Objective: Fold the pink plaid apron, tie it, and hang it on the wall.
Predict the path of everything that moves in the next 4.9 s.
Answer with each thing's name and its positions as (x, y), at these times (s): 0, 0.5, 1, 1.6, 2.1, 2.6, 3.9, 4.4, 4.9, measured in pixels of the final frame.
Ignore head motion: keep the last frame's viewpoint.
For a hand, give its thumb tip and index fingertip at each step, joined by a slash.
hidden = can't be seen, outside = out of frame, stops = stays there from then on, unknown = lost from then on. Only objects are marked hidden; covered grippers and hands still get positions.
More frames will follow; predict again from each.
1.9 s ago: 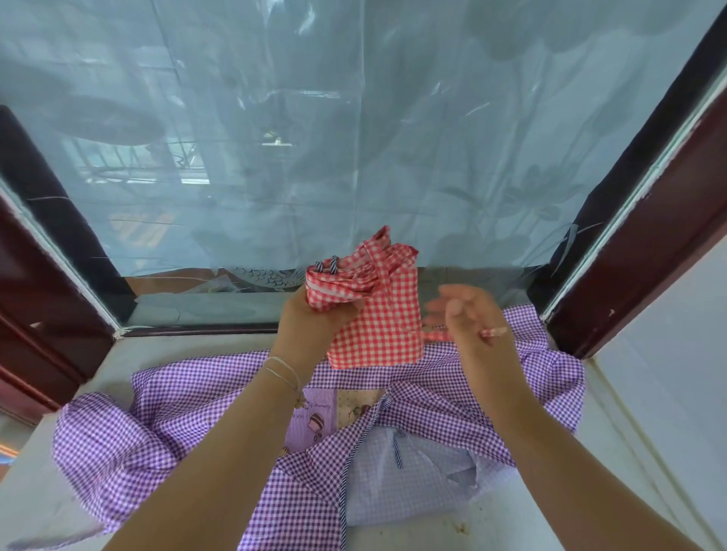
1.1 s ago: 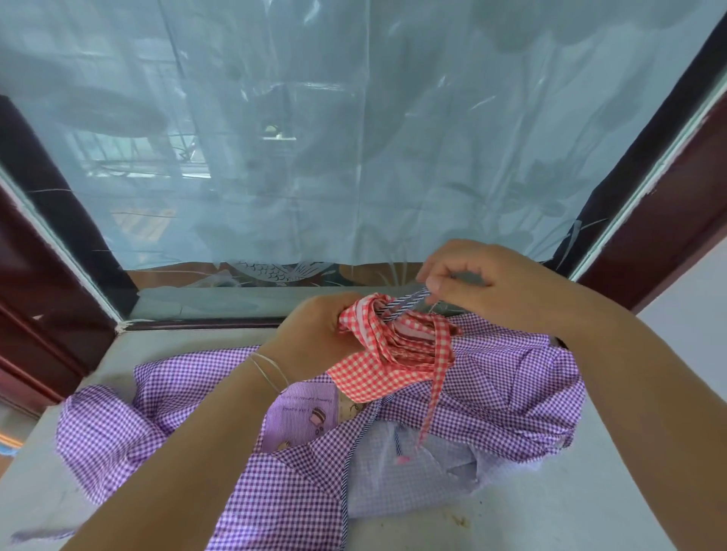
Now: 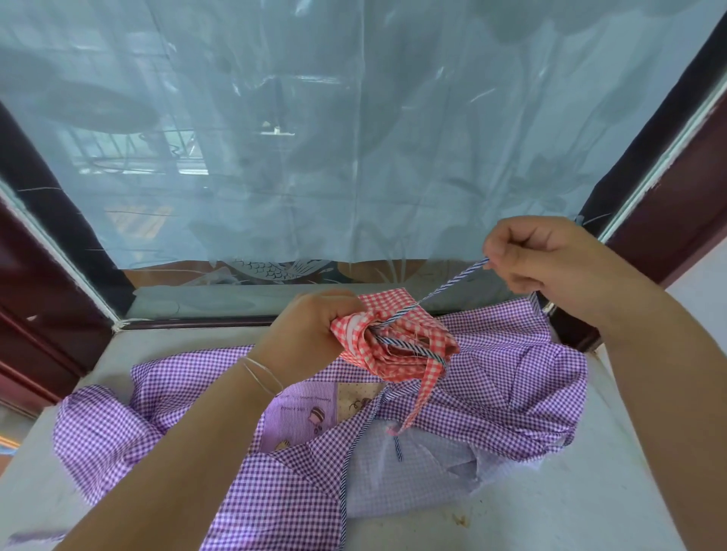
pink plaid apron: (394, 339) (394, 337) (370, 327) (355, 272) (423, 359) (420, 331) (380, 337) (398, 331) (422, 331)
left hand: (366, 331)/(370, 324) (371, 324)/(362, 324) (367, 317)/(363, 298) (338, 279)/(347, 276) (405, 348)/(413, 329) (391, 330)/(407, 301) (355, 326)/(370, 323) (378, 331)/(395, 317) (413, 336)/(412, 305)
right hand: (479, 248)/(486, 272) (470, 196)/(468, 223) (463, 208)/(476, 245) (396, 339)/(407, 354) (413, 313)/(404, 323) (421, 267)/(425, 286) (417, 308)/(422, 317) (450, 290)/(439, 295) (422, 286)/(415, 293)

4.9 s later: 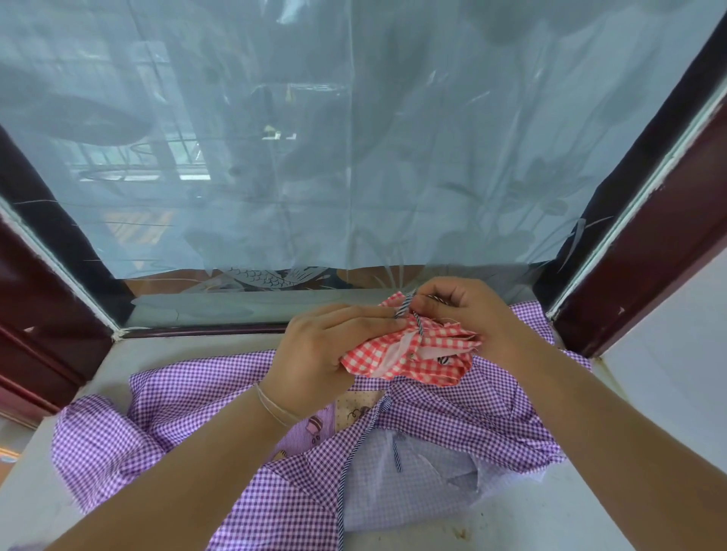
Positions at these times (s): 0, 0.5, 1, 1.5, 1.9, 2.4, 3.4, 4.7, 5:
pink plaid apron: (410, 347) (360, 296) (344, 271) (400, 309) (329, 281) (418, 344) (417, 286) (354, 378) (359, 393)
left hand: (400, 352)/(399, 320) (340, 303)/(346, 294) (325, 284)/(330, 271) (366, 319)/(385, 291) (308, 296)/(319, 284) (392, 351)/(402, 327) (381, 296)/(383, 247) (337, 359)/(350, 359) (342, 374)/(362, 371)
right hand: (410, 300)/(404, 306) (455, 248)/(446, 269) (424, 313)/(420, 338) (432, 300)/(418, 300) (475, 274)/(457, 291) (453, 182)/(446, 210) (381, 291)/(381, 337) (359, 349)/(357, 354) (362, 355)/(352, 350)

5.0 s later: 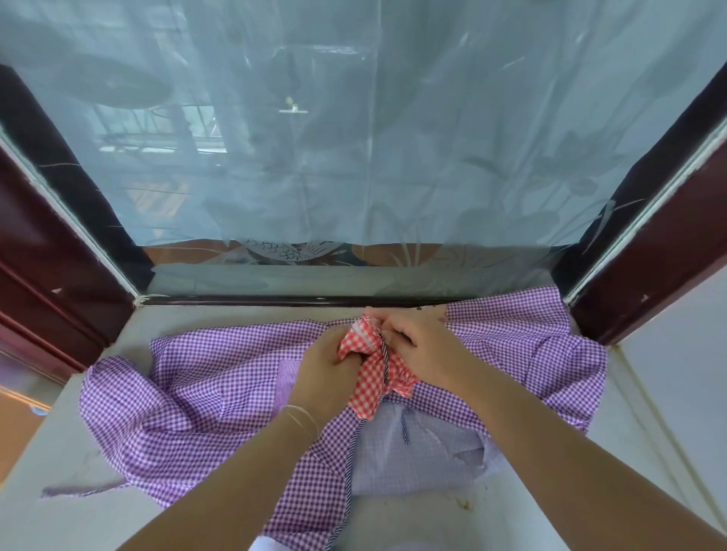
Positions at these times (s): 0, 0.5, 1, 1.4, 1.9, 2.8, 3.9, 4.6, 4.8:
pink plaid apron: (374, 365) (355, 370) (369, 376) (387, 395) (371, 460) (397, 394) (409, 417) (380, 392) (385, 390)
left hand: (358, 345)/(378, 343) (352, 302)/(367, 300) (368, 311)/(367, 308) (374, 349)/(377, 344) (361, 431)/(380, 431) (370, 362)/(389, 367) (388, 397)/(391, 395) (380, 384)/(389, 377) (391, 370)/(392, 372)
right hand: (379, 328)/(368, 323) (374, 339)/(369, 335) (378, 350)/(376, 341) (397, 343)/(388, 345) (374, 400)/(364, 406) (394, 363)/(396, 348) (395, 412)/(392, 393) (395, 371)/(377, 360) (394, 365)/(384, 363)

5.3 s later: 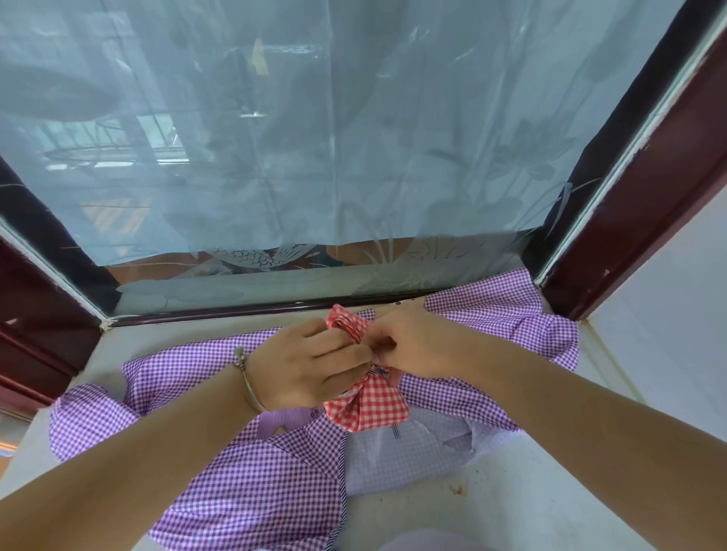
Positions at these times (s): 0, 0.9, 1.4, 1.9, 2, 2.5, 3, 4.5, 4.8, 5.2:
pink plaid apron: (365, 377) (367, 350) (378, 373) (375, 369) (374, 363) (380, 348) (376, 371) (383, 306) (421, 303) (537, 307)
left hand: (360, 357)/(368, 355) (342, 331)/(347, 326) (373, 338)/(366, 318) (371, 329)/(369, 325) (366, 327)/(363, 324) (370, 322)/(371, 319) (371, 342)/(378, 332) (369, 280)/(371, 280) (421, 370)/(423, 249) (521, 297)/(496, 287)
right hand: (367, 352)/(356, 356) (386, 326)/(393, 331) (386, 326)/(387, 320) (366, 320)/(369, 302) (373, 325)/(373, 310) (377, 302)/(392, 305) (370, 337)/(380, 333) (412, 284)/(423, 287) (447, 274)/(451, 277) (612, 259)/(607, 257)

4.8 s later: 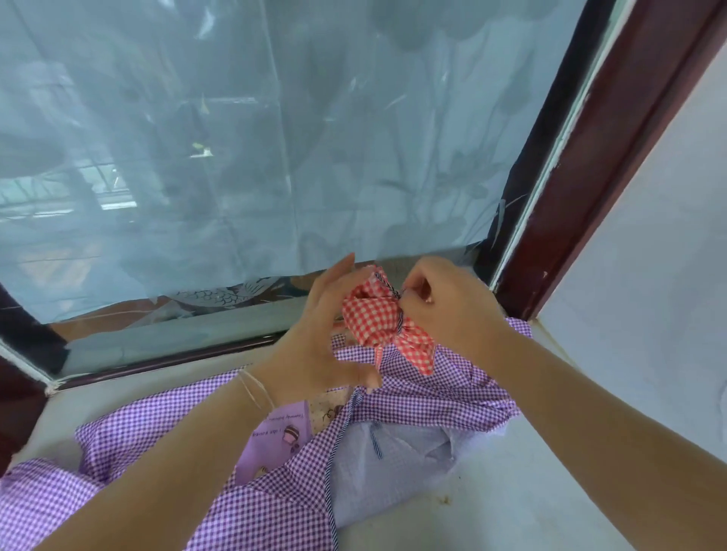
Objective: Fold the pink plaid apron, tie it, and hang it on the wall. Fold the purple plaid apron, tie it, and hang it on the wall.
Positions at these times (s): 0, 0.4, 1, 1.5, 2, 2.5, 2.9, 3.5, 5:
pink plaid apron: (384, 319) (481, 309) outside outside outside outside outside outside outside
left hand: (391, 380)/(379, 271) (467, 302)/(446, 296) outside/(709, 201) outside outside outside outside outside outside
right hand: (403, 290)/(407, 293) (532, 262)/(528, 261) outside outside outside outside outside outside outside

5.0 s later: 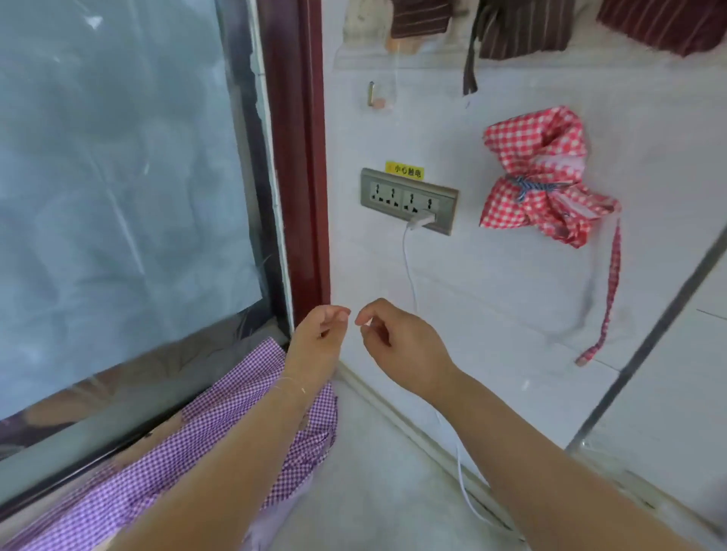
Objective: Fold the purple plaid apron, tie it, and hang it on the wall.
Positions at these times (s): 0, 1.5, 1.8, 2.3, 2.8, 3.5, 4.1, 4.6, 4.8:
purple plaid apron: (199, 460) outside outside outside outside outside outside outside outside
left hand: (341, 317)/(350, 313) outside outside outside outside (42, 441)/(29, 457) outside outside outside
right hand: (366, 327)/(356, 322) outside outside outside (94, 529)/(105, 530) (52, 429)/(39, 446) outside outside outside

